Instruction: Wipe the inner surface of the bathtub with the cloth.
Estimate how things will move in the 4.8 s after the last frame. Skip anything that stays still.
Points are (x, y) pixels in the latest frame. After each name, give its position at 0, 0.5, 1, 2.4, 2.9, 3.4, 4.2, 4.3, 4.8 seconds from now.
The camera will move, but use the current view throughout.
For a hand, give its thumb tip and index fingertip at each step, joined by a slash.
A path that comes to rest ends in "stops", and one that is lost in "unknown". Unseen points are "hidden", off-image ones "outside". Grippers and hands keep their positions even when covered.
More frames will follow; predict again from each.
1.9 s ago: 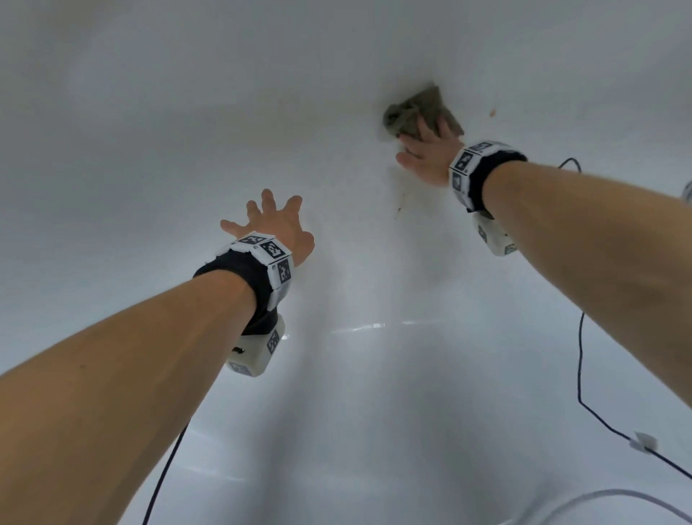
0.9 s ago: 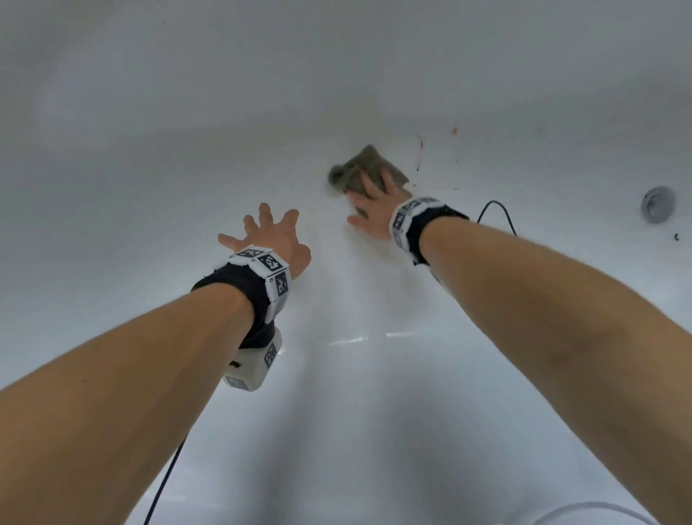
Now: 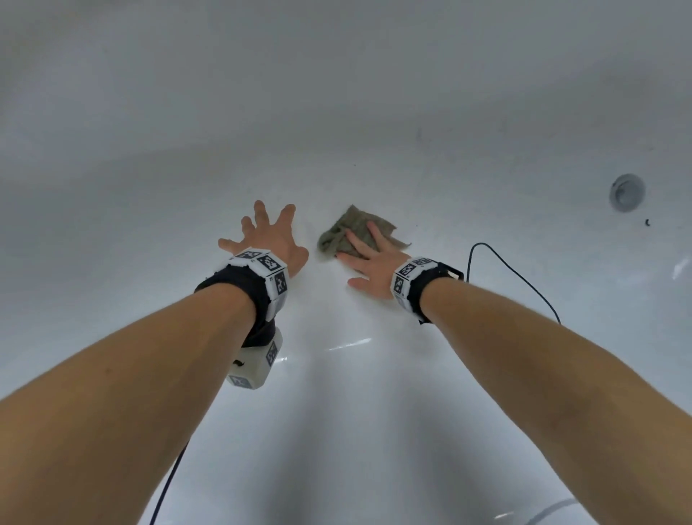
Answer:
olive-green cloth: (357, 232) (434, 160) (386, 252) (390, 303) (359, 300) (275, 357) (503, 360) (544, 360) (505, 374)
left hand: (297, 252)/(291, 209) (305, 257)/(301, 215) (277, 304)/(274, 266) (275, 363)/(264, 320) (224, 362)/(214, 328) (195, 370)/(188, 336) (367, 382)/(339, 347) (386, 381)/(357, 347) (425, 369)/(399, 332)
right hand: (348, 281)/(338, 251) (402, 201)/(409, 170) (363, 305)/(364, 269) (382, 341)/(384, 308) (348, 349)/(350, 312) (266, 398)/(277, 366) (488, 390)/(503, 363) (521, 387)/(536, 354) (497, 408)/(507, 371)

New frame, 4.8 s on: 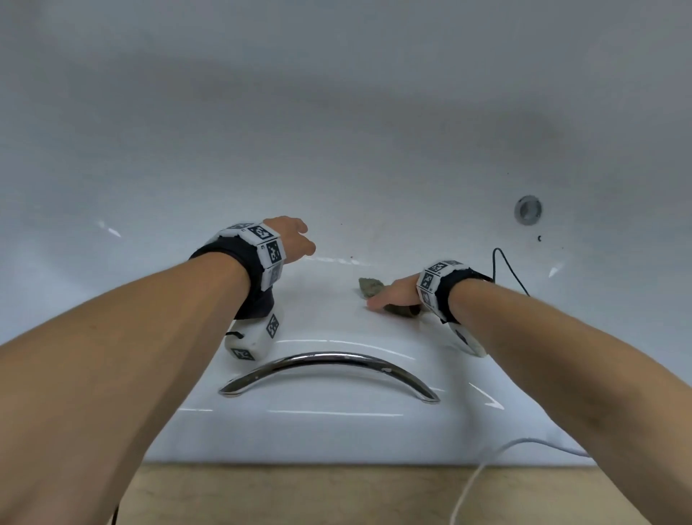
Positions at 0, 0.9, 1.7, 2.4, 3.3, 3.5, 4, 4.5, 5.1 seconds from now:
olive-green cloth: (382, 293) (339, 260) (371, 155) (438, 146) (487, 136) (492, 155) (421, 262) (354, 239) (396, 260)
left hand: (310, 246)/(304, 226) (310, 227)/(302, 214) (325, 192)/(317, 176) (355, 200)/(347, 186) (389, 190)/(382, 175) (384, 195)/(375, 181) (362, 211)/(354, 197) (319, 222)/(314, 207) (349, 237)/(336, 224)
right hand: (364, 307)/(389, 300) (325, 281)/(327, 269) (353, 191)/(351, 170) (415, 180)/(417, 159) (457, 162)/(462, 145) (456, 176)/(469, 160) (423, 294)/(411, 278) (349, 269)/(343, 258) (396, 285)/(391, 273)

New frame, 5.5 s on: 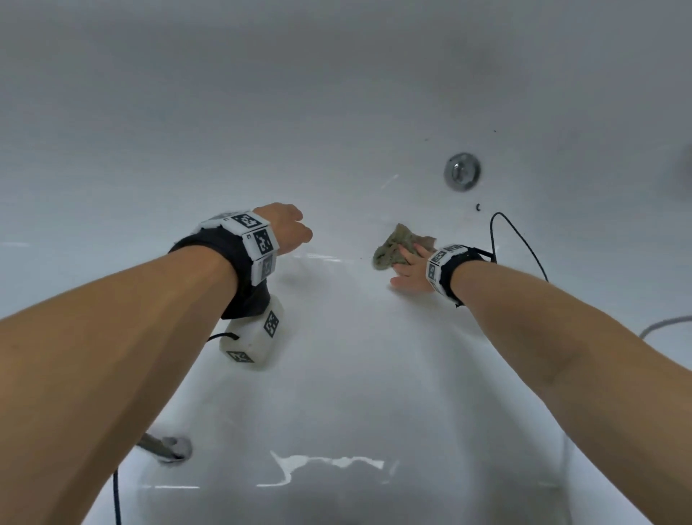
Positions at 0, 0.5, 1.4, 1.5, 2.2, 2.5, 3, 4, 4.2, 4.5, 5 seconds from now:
olive-green cloth: (400, 246) (384, 201) (361, 180) (355, 154) (501, 139) (503, 186) (436, 231) (515, 212) (546, 134) (535, 137) (466, 201)
left hand: (305, 229)/(299, 212) (326, 205)/(320, 188) (318, 179)/(310, 165) (313, 170)/(304, 155) (341, 191)/(333, 176) (350, 195)/(342, 181) (321, 212)/(313, 196) (353, 202)/(343, 189) (345, 197)/(335, 186) (328, 191)/(318, 180) (312, 203)/(303, 190)
right hand: (387, 280)/(392, 260) (370, 241)/(367, 218) (357, 222)/(347, 201) (350, 196)/(339, 175) (465, 177)/(474, 155) (467, 214)/(481, 192) (410, 279)/(416, 239) (505, 249)/(508, 212) (524, 177)/(536, 145) (508, 186)/(523, 146) (439, 251)/(445, 207)

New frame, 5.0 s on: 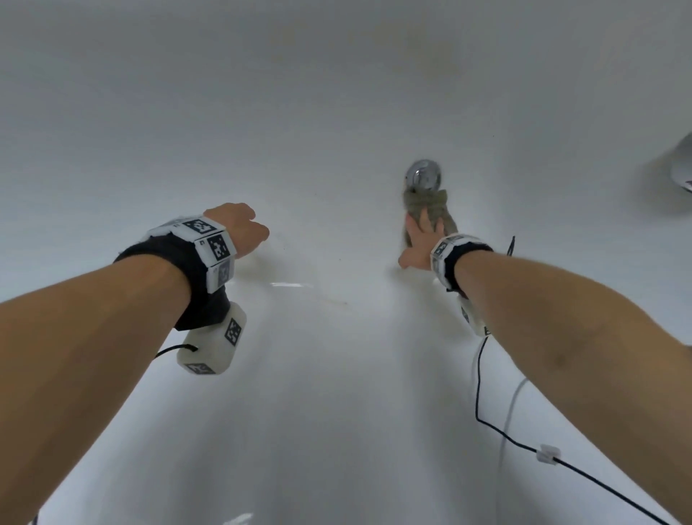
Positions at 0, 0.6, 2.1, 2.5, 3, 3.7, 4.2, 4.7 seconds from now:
olive-green cloth: (428, 211) (415, 303) (487, 475) outside (650, 485) outside outside (624, 524)
left hand: (261, 228)/(250, 210) (277, 241)/(264, 231) outside/(329, 517) outside outside/(520, 500) outside/(550, 503) outside outside
right hand: (403, 265)/(407, 216) (394, 330)/(402, 309) (525, 488)/(491, 443) outside/(491, 508) (685, 496)/(621, 466) outside outside/(591, 508) outside/(615, 474)

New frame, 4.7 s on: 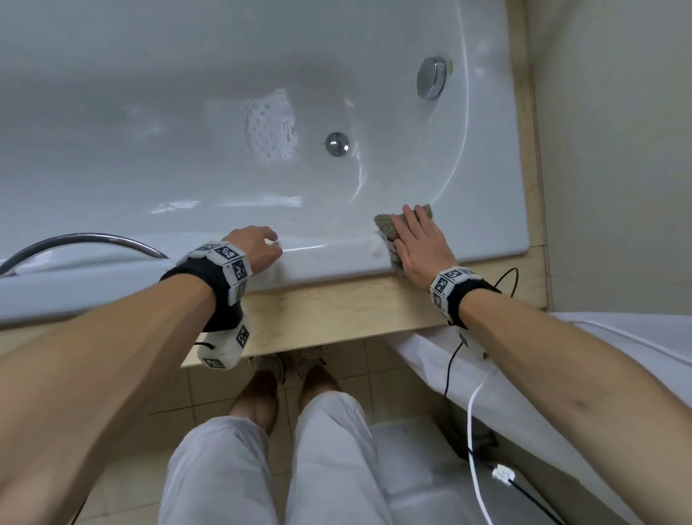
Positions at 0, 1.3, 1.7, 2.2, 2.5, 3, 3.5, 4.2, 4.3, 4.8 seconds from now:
olive-green cloth: (397, 228) (183, 259) (195, 256) (53, 271) outside outside outside outside outside outside
left hand: (278, 244)/(276, 235) (37, 270)/(56, 258) (16, 281)/(36, 264) outside outside outside outside outside outside outside
right hand: (399, 238)/(397, 214) (172, 273)/(187, 247) (181, 271)/(198, 247) (34, 288)/(68, 258) outside outside outside outside outside outside

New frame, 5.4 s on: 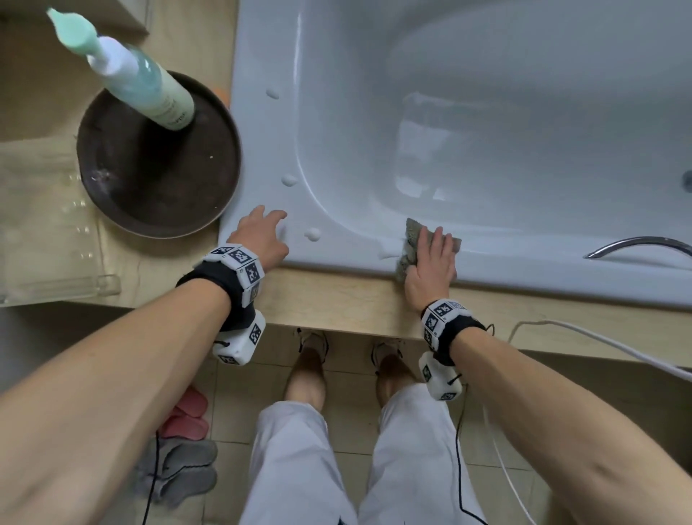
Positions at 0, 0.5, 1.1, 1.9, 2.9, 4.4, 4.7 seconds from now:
olive-green cloth: (424, 242) (342, 232) (286, 232) (305, 57) (288, 7) (284, 213) (272, 237)
left hand: (275, 247)/(281, 211) (246, 235)/(254, 205) (220, 226)/(238, 200) (231, 131)/(246, 113) (249, 67)/(252, 51) (234, 167)/(244, 152) (234, 176)/(245, 163)
right hand: (415, 265)/(429, 228) (336, 257)/(344, 218) (298, 263)/(277, 232) (327, 67)/(300, 36) (311, 27)/(280, 5) (273, 234)/(281, 224) (263, 261)/(265, 255)

